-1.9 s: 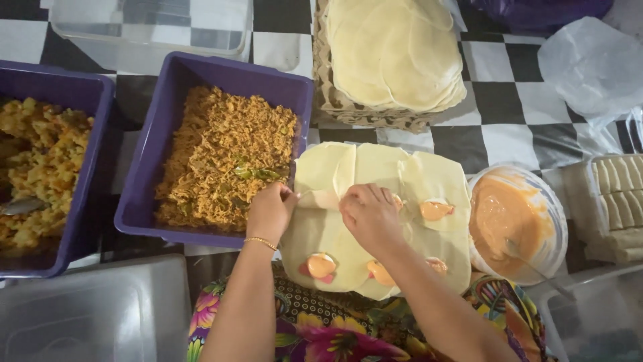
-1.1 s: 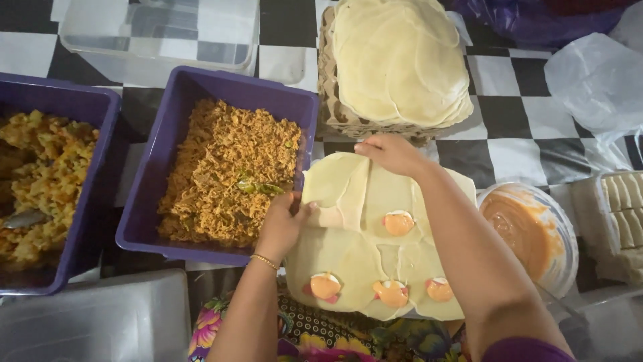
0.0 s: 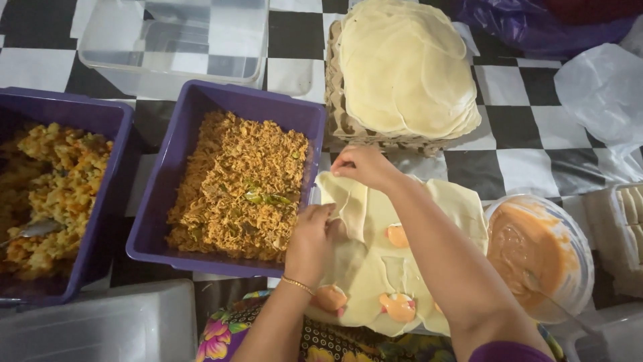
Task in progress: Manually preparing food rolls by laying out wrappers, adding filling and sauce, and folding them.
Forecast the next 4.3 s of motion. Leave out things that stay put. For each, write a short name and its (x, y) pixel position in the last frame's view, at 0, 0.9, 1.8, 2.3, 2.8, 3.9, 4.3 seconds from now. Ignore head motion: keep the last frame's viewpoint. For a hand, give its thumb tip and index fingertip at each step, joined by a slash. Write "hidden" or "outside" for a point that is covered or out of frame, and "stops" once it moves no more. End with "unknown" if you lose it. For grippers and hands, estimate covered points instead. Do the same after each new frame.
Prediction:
pale yellow filled wrapper roll: (344, 209) (345, 210) (345, 211) (340, 213) (344, 205) (350, 171) (349, 157)
left hand: (339, 224)/(336, 209) (324, 230)/(319, 217) (335, 246)/(336, 222) (326, 227)/(329, 205) (331, 220)/(330, 205) (338, 168)/(344, 161) (337, 171)/(338, 149)
right hand: (335, 176)/(338, 171) (356, 174)/(360, 164) (358, 190)/(360, 188) (348, 241)/(349, 217) (353, 217)/(353, 207) (364, 172)/(359, 167) (361, 166)/(359, 144)

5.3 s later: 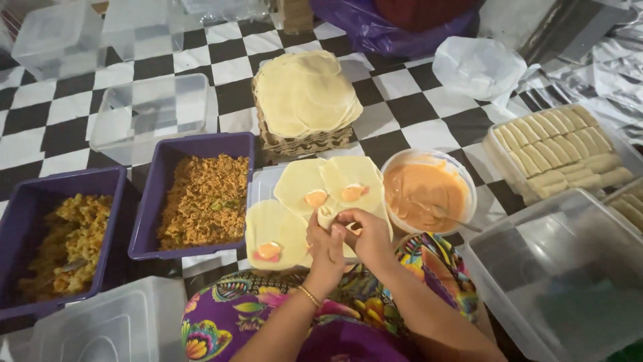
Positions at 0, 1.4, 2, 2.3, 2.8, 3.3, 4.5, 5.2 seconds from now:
pale yellow filled wrapper roll: (327, 218) (340, 250) (348, 237) (352, 238) (352, 237) (361, 256) (484, 254) hidden
left hand: (337, 226)/(316, 208) (320, 225)/(345, 223) (345, 251)/(344, 228) (345, 249)/(344, 228) (350, 248)/(349, 232) (352, 233)/(376, 238) (341, 287)/(359, 293) (331, 286)/(344, 287)
right hand: (335, 230)/(338, 219) (339, 280)/(339, 224) (350, 239)/(358, 237) (363, 234)/(370, 234) (364, 233)/(369, 233) (371, 227)/(374, 221) (483, 266)/(486, 251) (449, 259)/(451, 265)

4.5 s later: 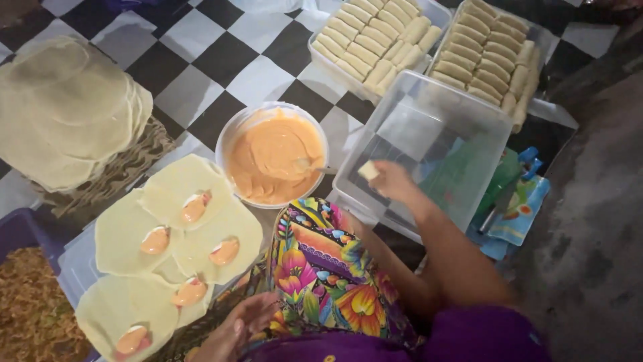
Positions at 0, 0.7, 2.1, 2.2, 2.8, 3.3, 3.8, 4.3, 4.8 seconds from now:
pale yellow filled wrapper roll: (126, 327) (126, 327) (131, 310) (129, 312) (119, 317) (123, 315) (135, 313) (117, 320) (117, 320)
left hand: (237, 320)/(268, 298) (234, 316)/(253, 299) (122, 332)/(117, 333) (117, 331)/(111, 335) (111, 343)/(116, 341) (113, 340)/(110, 338) (130, 330)/(113, 326) (195, 233)/(193, 233) (187, 222)/(179, 225)
right hand: (373, 185)/(371, 168) (352, 186)/(357, 188) (159, 297)/(161, 290) (155, 300)/(158, 295) (114, 346)/(108, 345) (131, 326)/(118, 319) (214, 194)/(212, 188) (219, 212)/(222, 207) (216, 204)/(218, 200)

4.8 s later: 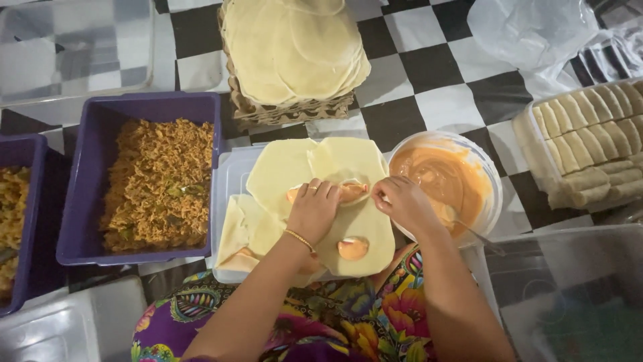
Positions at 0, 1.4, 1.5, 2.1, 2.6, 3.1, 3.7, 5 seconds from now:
pale yellow filled wrapper roll: (352, 186) (338, 169) (337, 169) (369, 176) (354, 170) (350, 166) (356, 164) (353, 156)
left hand: (343, 198)/(334, 195) (315, 173)/(311, 176) (316, 171)/(311, 173) (363, 189)/(355, 179) (350, 180)/(346, 166) (339, 190)/(338, 177) (360, 200)/(357, 177) (344, 168)/(340, 160)
right hand: (375, 199)/(378, 196) (331, 191)/(329, 185) (334, 190)/(332, 191) (392, 188)/(399, 184) (368, 183)/(367, 180) (365, 175)/(366, 163) (371, 153)/(376, 151) (362, 175)/(359, 163)

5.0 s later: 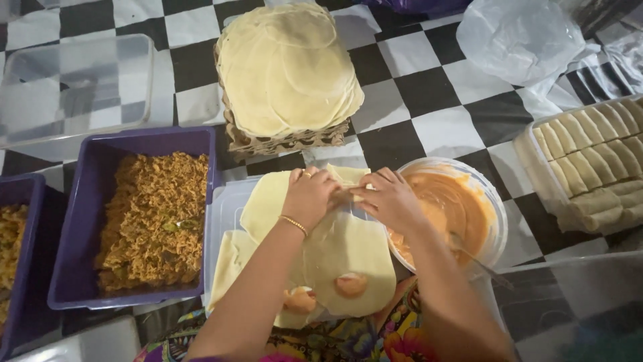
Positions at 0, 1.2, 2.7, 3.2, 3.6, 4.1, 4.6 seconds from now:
pale yellow filled wrapper roll: (348, 187) (354, 187) (358, 283) (360, 297) (361, 307) (366, 307) (370, 327)
left hand: (341, 198)/(336, 190) (342, 192)/(340, 189) (363, 274)/(348, 240) (363, 302)/(371, 279) (353, 312)/(361, 286) (360, 310)/(364, 283) (354, 298)/(379, 300)
right hand: (358, 206)/(354, 194) (370, 204)/(364, 188) (375, 305)/(379, 287) (389, 315)/(395, 307) (391, 337)/(381, 292) (383, 315)/(388, 309) (400, 296)/(394, 285)

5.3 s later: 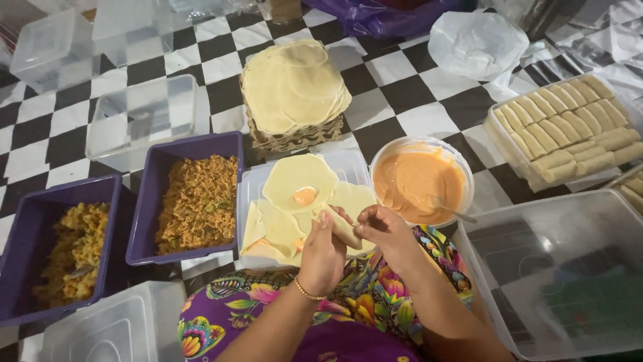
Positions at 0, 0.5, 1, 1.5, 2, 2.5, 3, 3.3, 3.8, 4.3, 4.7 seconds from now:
pale yellow filled wrapper roll: (341, 227) (340, 228) (357, 231) (488, 237) (465, 248) (492, 255) hidden hidden hidden hidden hidden
pale yellow filled wrapper roll: (301, 187) (301, 187) (301, 187) (301, 187) (301, 187) (300, 192) (291, 191) (294, 190) (280, 184) (277, 188) (304, 187)
left hand: (319, 212)/(334, 211) (318, 210)/(337, 211) (323, 219)/(370, 213) (338, 242)/(349, 231) (308, 247)/(317, 242) (288, 229)/(285, 220) (296, 213)/(291, 217) (284, 199)/(284, 200) (281, 192)/(279, 193) (268, 200)/(269, 204) (290, 200)/(291, 195)
right hand: (355, 228)/(360, 220) (369, 272)/(350, 205) (365, 246)/(357, 220) (484, 248)/(489, 232) (464, 259)/(471, 248) (513, 246)/(523, 236) (320, 204)/(319, 200) (320, 199)/(320, 196) (291, 197)/(285, 193) (293, 200)/(284, 193) (338, 194)/(337, 190)

